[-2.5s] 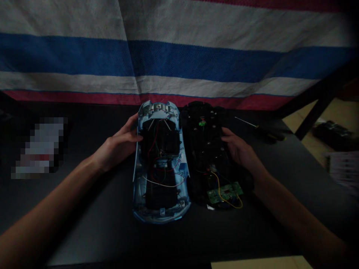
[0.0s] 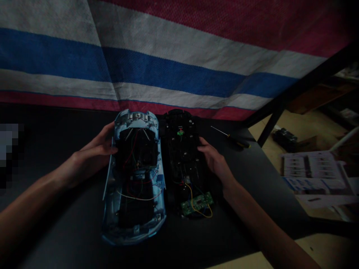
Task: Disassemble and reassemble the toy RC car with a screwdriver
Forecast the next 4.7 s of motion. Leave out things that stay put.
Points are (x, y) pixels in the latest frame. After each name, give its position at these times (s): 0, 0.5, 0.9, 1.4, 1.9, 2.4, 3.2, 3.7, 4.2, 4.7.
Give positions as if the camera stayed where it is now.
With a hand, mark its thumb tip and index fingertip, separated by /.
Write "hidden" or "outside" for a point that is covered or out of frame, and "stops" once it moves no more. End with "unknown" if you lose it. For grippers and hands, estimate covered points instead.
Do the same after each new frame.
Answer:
black toy car chassis: (187, 163) (189, 162) (187, 165) (189, 162) (196, 169) (202, 171) (122, 191) (130, 184) (136, 179) (135, 178)
blue toy car body shell: (135, 175) (137, 173) (135, 178) (135, 175) (136, 178) (137, 178) (111, 186) (108, 185) (109, 180) (108, 177)
left hand: (117, 145)/(127, 123) (119, 144)/(130, 124) (115, 148)/(123, 122) (115, 152)/(122, 122) (117, 154)/(122, 123) (116, 153)/(121, 124) (114, 154)/(119, 122) (107, 147)/(121, 125) (113, 152)/(121, 124) (112, 151)/(121, 125)
right hand: (196, 148)/(190, 140) (197, 149)/(190, 139) (195, 148)/(189, 140) (197, 145)/(191, 139) (202, 154)/(197, 155) (219, 159)/(194, 152) (120, 159)/(145, 108) (133, 145)/(138, 125) (155, 142)/(155, 125) (166, 146)/(166, 143)

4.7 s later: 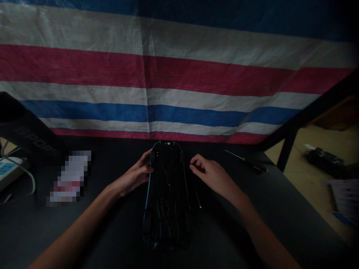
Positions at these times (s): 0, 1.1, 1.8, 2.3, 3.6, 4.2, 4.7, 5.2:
small black-handled screwdriver: (196, 191) (197, 181) (200, 171) (194, 176) (200, 176) (200, 177) (201, 178) (203, 180)
right hand: (190, 167)/(189, 165) (192, 190)/(186, 188) (188, 178)/(188, 179) (184, 183)/(183, 181) (197, 173)/(193, 171) (198, 174)/(192, 171) (201, 176)/(193, 170) (202, 174)/(198, 172)

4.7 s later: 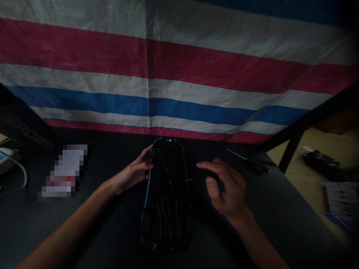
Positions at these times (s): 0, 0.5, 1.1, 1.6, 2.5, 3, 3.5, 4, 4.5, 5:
right hand: (204, 175)/(196, 169) (205, 173)/(201, 170) (210, 173)/(201, 167) (205, 178)/(196, 170) (204, 171)/(196, 163) (205, 172)/(197, 166) (200, 170)/(195, 160) (203, 171)/(197, 167) (202, 170)/(197, 165) (201, 172)/(194, 167)

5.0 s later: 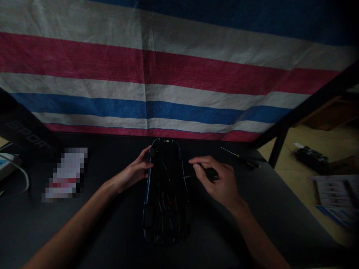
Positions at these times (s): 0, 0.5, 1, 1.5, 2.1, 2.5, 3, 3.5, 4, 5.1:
small black-handled screwdriver: (203, 174) (198, 166) (214, 165) (210, 165) (161, 177) (159, 178) (164, 162) (159, 162) (157, 167) (157, 161)
right hand: (195, 167)/(189, 163) (203, 158)/(197, 163) (207, 166)/(206, 163) (207, 167)/(204, 165) (153, 179)/(151, 178) (151, 180)/(149, 179) (155, 165)/(152, 165) (148, 166)/(149, 169) (145, 171)/(145, 172) (149, 171)/(145, 167)

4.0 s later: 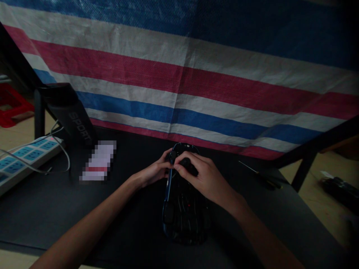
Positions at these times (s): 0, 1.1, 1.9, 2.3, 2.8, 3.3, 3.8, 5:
small black-handled screwdriver: (186, 165) (186, 161) (187, 161) (188, 158) (187, 160) (188, 161) (189, 161) (189, 164)
right hand: (175, 167)/(175, 168) (178, 168)/(175, 164) (181, 167)/(179, 164) (182, 163)/(180, 159) (187, 167)/(179, 160) (184, 165)/(180, 163) (188, 166)/(183, 160) (183, 167)/(181, 165)

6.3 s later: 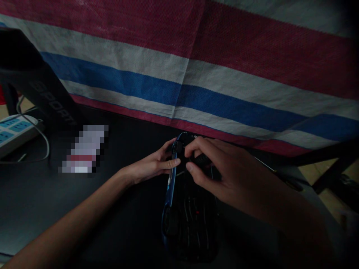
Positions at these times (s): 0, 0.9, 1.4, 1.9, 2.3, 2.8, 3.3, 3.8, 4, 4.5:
small black-handled screwdriver: (199, 164) (200, 165) (201, 163) (198, 164) (198, 163) (197, 162) (198, 161) (192, 162) (194, 156) (225, 174)
right hand: (192, 168)/(186, 163) (185, 163)/(189, 167) (190, 163)/(186, 160) (189, 167)/(184, 164) (190, 167)/(182, 161) (186, 163)/(185, 159) (186, 161)/(186, 158) (200, 166)/(188, 160) (193, 163)/(186, 163) (221, 156)/(217, 154)

